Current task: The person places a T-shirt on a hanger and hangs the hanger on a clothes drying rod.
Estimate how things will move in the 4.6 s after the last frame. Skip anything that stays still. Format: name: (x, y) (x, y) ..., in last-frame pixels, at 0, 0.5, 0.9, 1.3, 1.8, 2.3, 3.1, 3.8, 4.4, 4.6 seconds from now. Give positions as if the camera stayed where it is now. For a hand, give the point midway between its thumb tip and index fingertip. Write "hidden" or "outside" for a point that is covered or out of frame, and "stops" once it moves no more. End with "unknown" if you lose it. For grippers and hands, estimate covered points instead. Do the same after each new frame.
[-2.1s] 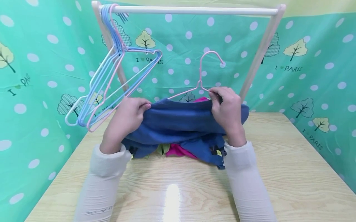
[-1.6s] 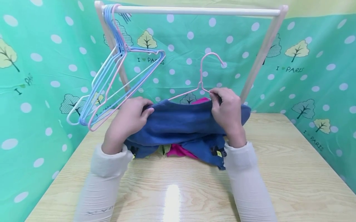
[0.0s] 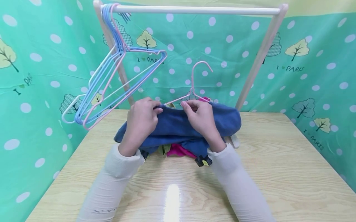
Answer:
dark blue T-shirt: (177, 125) (178, 126) (175, 127) (174, 128) (174, 131) (176, 130) (196, 116) (202, 125) (237, 117) (248, 120)
pink wire hanger: (192, 92) (193, 93) (195, 94) (196, 97) (189, 99) (184, 93) (204, 51) (238, 41) (261, 39) (263, 37)
left hand: (160, 108) (160, 107) (161, 108) (160, 106) (116, 85) (94, 83) (93, 86) (94, 90) stops
right hand: (180, 104) (183, 97) (186, 96) (187, 98) (179, 104) (173, 99) (193, 63) (228, 52) (257, 50) (262, 47)

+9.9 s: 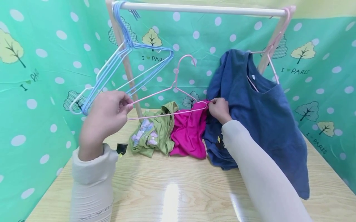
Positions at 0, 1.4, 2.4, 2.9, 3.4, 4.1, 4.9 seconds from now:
left hand: (129, 106) (132, 104) (125, 102) (125, 102) (122, 100) (122, 100) (128, 102)
right hand: (209, 105) (201, 99) (208, 97) (208, 96) (205, 99) (206, 99) (204, 95)

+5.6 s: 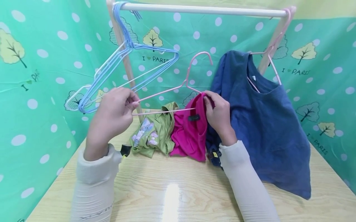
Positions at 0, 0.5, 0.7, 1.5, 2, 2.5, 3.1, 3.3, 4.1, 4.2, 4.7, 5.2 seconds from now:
pink wire hanger: (186, 83) (189, 86) (191, 84) (197, 91) (198, 90) (198, 90) (197, 91) (197, 90) (206, 86) (207, 86) (219, 82) (221, 82)
magenta T-shirt: (190, 131) (189, 130) (190, 129) (188, 130) (189, 130) (193, 130) (195, 116) (195, 116) (192, 121) (193, 121) (194, 121) (187, 120)
left hand: (134, 104) (137, 105) (138, 105) (146, 106) (170, 115) (188, 129) (198, 137) (200, 144) (190, 145) (190, 144) (178, 130) (165, 114)
right hand: (202, 94) (200, 93) (203, 92) (196, 95) (198, 94) (199, 94) (198, 94) (197, 94) (205, 91) (207, 90) (216, 86) (219, 85)

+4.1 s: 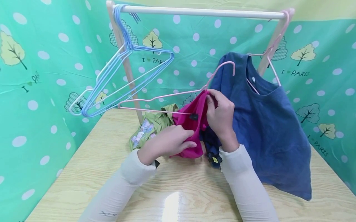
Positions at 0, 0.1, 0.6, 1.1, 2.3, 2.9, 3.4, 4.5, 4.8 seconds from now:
pink wire hanger: (205, 88) (207, 87) (218, 84) (220, 83) (215, 87) (214, 89) (211, 91) (222, 83) (223, 83)
magenta T-shirt: (192, 122) (192, 122) (193, 122) (186, 121) (176, 116) (177, 118) (176, 119) (178, 111) (176, 110)
left hand: (190, 146) (189, 146) (177, 132) (164, 115) (142, 104) (145, 108) (147, 114) (137, 101) (128, 97)
right hand: (204, 92) (206, 92) (216, 87) (218, 86) (215, 92) (215, 93) (212, 95) (222, 87) (222, 88)

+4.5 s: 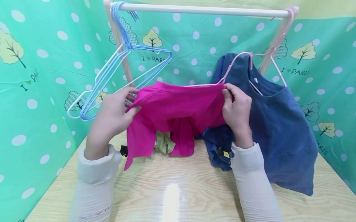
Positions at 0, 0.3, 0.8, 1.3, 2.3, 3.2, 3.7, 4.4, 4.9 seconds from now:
pink wire hanger: (222, 81) (223, 81) (217, 83) (215, 83) (207, 85) (190, 82) (183, 78) (174, 73) (170, 74)
magenta T-shirt: (178, 110) (176, 109) (174, 111) (175, 115) (179, 119) (178, 115) (175, 112) (171, 110) (170, 111)
left hand: (137, 100) (127, 95) (123, 94) (134, 97) (153, 100) (136, 93) (128, 90) (120, 88) (117, 88)
right hand: (222, 86) (222, 87) (216, 88) (216, 88) (207, 90) (207, 96) (211, 99) (209, 101) (215, 101)

